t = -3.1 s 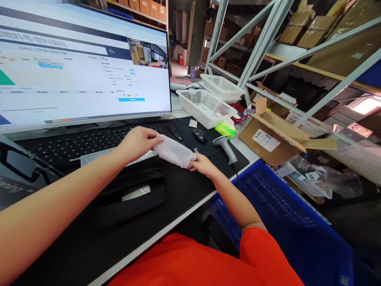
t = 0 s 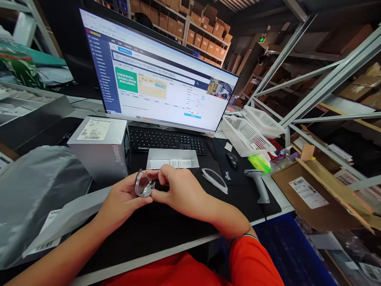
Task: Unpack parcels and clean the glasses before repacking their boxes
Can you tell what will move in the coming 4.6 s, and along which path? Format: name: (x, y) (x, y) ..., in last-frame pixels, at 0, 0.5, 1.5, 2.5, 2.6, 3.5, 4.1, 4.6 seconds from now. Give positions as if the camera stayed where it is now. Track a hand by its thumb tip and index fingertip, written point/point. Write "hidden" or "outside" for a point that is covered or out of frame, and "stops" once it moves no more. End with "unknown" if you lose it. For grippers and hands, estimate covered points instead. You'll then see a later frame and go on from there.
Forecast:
clear shield lens with grey nose pad: (142, 184) (147, 178) (150, 199) (147, 198) (147, 198) (132, 190) (134, 190) (130, 187)
clear inner glasses rim insert: (145, 186) (145, 176) (154, 192) (163, 195) (164, 194) (176, 173) (220, 164) (221, 167)
left hand: (157, 196)/(156, 174) (153, 192)/(148, 171) (159, 189)/(159, 185) (157, 200)/(165, 194) (157, 199)/(165, 195) (143, 184)/(148, 177) (149, 184)/(146, 177) (140, 181)/(141, 174)
right hand: (149, 194)/(163, 185) (148, 190)/(154, 188) (161, 165)/(152, 156) (155, 178)/(140, 162) (156, 178)/(140, 162) (187, 164)/(166, 141) (230, 166)/(227, 162) (215, 186)/(212, 182)

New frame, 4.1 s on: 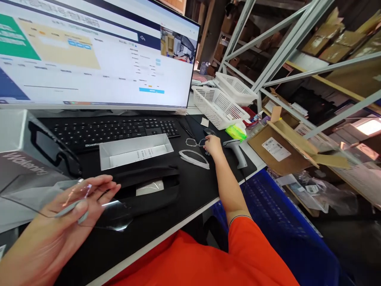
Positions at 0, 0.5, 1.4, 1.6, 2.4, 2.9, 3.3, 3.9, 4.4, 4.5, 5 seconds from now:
clear shield lens with grey nose pad: (74, 207) (72, 203) outside (4, 247) outside (20, 196) (66, 185) (69, 191) (83, 195) (89, 190) (75, 191)
clear glasses frame with temple arms: (194, 158) (192, 158) hidden hidden (52, 208) (86, 179) hidden hidden (202, 131) hidden hidden
narrow white wrapping strip: (195, 162) (189, 160) (113, 172) (125, 164) (184, 149) (197, 169) (197, 169) (197, 169) (197, 169) (197, 169) hidden
left hand: (95, 194)/(95, 184) (85, 192)/(90, 180) outside/(55, 204) (4, 231)/(62, 207) outside/(2, 210) (6, 178)/(65, 154) (77, 171)/(100, 150) (69, 183)/(91, 150) (84, 190)/(105, 162) (94, 186)/(108, 160) (90, 188)/(93, 161)
right hand: (208, 142)/(204, 139) (195, 165)/(192, 162) (122, 176)/(120, 167) (145, 166)/(130, 152) (188, 156)/(189, 152) (130, 208)/(117, 191) (164, 180)/(158, 165) (175, 143)/(169, 134) (199, 126)/(197, 123) (178, 140)/(176, 138) (141, 168)/(141, 167)

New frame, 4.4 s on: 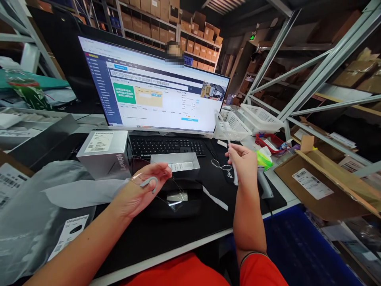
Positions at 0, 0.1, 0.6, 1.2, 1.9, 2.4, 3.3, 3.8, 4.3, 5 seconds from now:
clear glasses frame with temple arms: (231, 151) (217, 141) (197, 148) (198, 150) (199, 154) (203, 151) (197, 153) (198, 156) (199, 156) (210, 158)
left hand: (154, 180)/(162, 166) (157, 180)/(163, 165) (158, 179)/(157, 164) (162, 180)/(157, 166) (164, 175)/(154, 164) (170, 178)/(161, 170) (167, 178)/(159, 168) (166, 179)/(159, 166) unknown
right hand: (226, 148)/(224, 146) (208, 157)/(205, 157) (183, 174)/(180, 174) (180, 173)/(178, 172) (179, 179)/(174, 178) (182, 182)/(177, 181) (181, 182)/(175, 181) (178, 182)/(173, 180) (184, 180)/(181, 182) (185, 183)/(179, 179)

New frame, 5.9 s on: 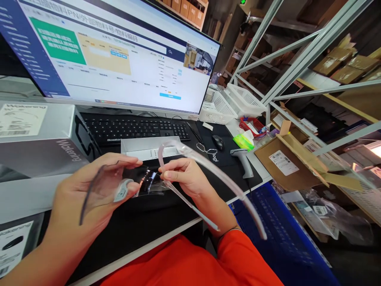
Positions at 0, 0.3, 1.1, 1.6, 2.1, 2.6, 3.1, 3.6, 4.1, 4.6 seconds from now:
clear shield lens with grey nose pad: (123, 186) (131, 183) (127, 174) (129, 176) (127, 176) (127, 171) (130, 171) (126, 180) (143, 186) (160, 166)
clear glasses frame with temple arms: (182, 153) (159, 167) (153, 160) (156, 156) (153, 154) (155, 147) (158, 146) (157, 157) (164, 167) (174, 152)
left hand: (142, 180)/(135, 164) (148, 181)/(141, 164) (148, 172)/(141, 157) (144, 179)/(147, 158) (144, 181)/(146, 160) (145, 175)/(135, 161) (148, 171)/(142, 152) (146, 181)/(144, 163) (146, 182)/(136, 159) (157, 160)/(164, 143)
right hand: (159, 176)/(159, 170) (158, 177)/(159, 171) (156, 183)/(157, 178) (153, 187)/(153, 181) (151, 188)/(153, 179) (152, 183)/(153, 178) (152, 186)/(154, 178) (148, 194)/(151, 185) (188, 171)/(182, 160) (155, 212)/(167, 143)

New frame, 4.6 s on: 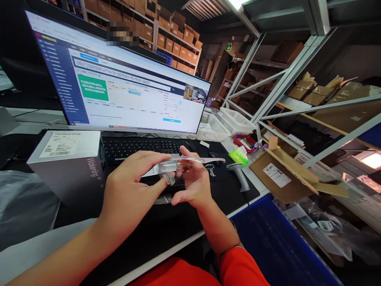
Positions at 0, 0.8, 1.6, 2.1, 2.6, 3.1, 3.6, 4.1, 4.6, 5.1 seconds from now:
clear shield lens with grey nose pad: (168, 175) (159, 163) (156, 163) (165, 164) (166, 169) (167, 169) (165, 168) (162, 173) stops
clear glasses frame with temple arms: (179, 164) (165, 148) (161, 146) (170, 140) (171, 142) (172, 144) (174, 147) (174, 149) (176, 152) (174, 146)
left hand: (166, 170)/(171, 157) (160, 160)/(158, 148) (161, 159)/(157, 146) (156, 150)/(160, 151) (164, 150)/(162, 152) (165, 150)/(163, 151) (164, 152)/(165, 151) (164, 153)/(167, 149) (168, 154)/(171, 152) (168, 159)/(167, 147)
right hand: (164, 210)/(173, 158) (156, 169)/(168, 170) (162, 159)/(162, 163) (173, 158)/(170, 169) (172, 164)/(171, 173) (172, 165)/(173, 176) (171, 166)/(171, 177) (165, 173)/(167, 183) (161, 174)/(164, 185) (163, 170)/(163, 179)

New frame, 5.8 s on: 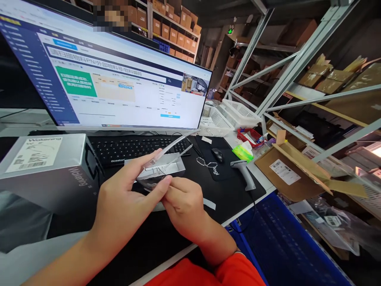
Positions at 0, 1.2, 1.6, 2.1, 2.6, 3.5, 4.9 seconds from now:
clear shield lens with grey nose pad: (150, 182) (162, 178) (159, 177) (157, 172) (155, 169) (155, 171) (147, 178)
clear glasses frame with temple arms: (166, 151) (169, 153) (171, 153) (169, 148) (168, 144) (170, 159) (156, 163)
white cleaning tissue: hidden hidden hidden hidden (248, 146) (257, 128) (175, 182)
left hand: (167, 174)/(159, 150) (180, 187)/(160, 147) (168, 176)/(163, 155) unknown
right hand: (158, 187)/(158, 202) (171, 172)/(169, 180) (167, 176)/(166, 178) (231, 150)/(229, 149) (246, 144)/(251, 144) (265, 118)/(263, 119) (168, 190)/(196, 168)

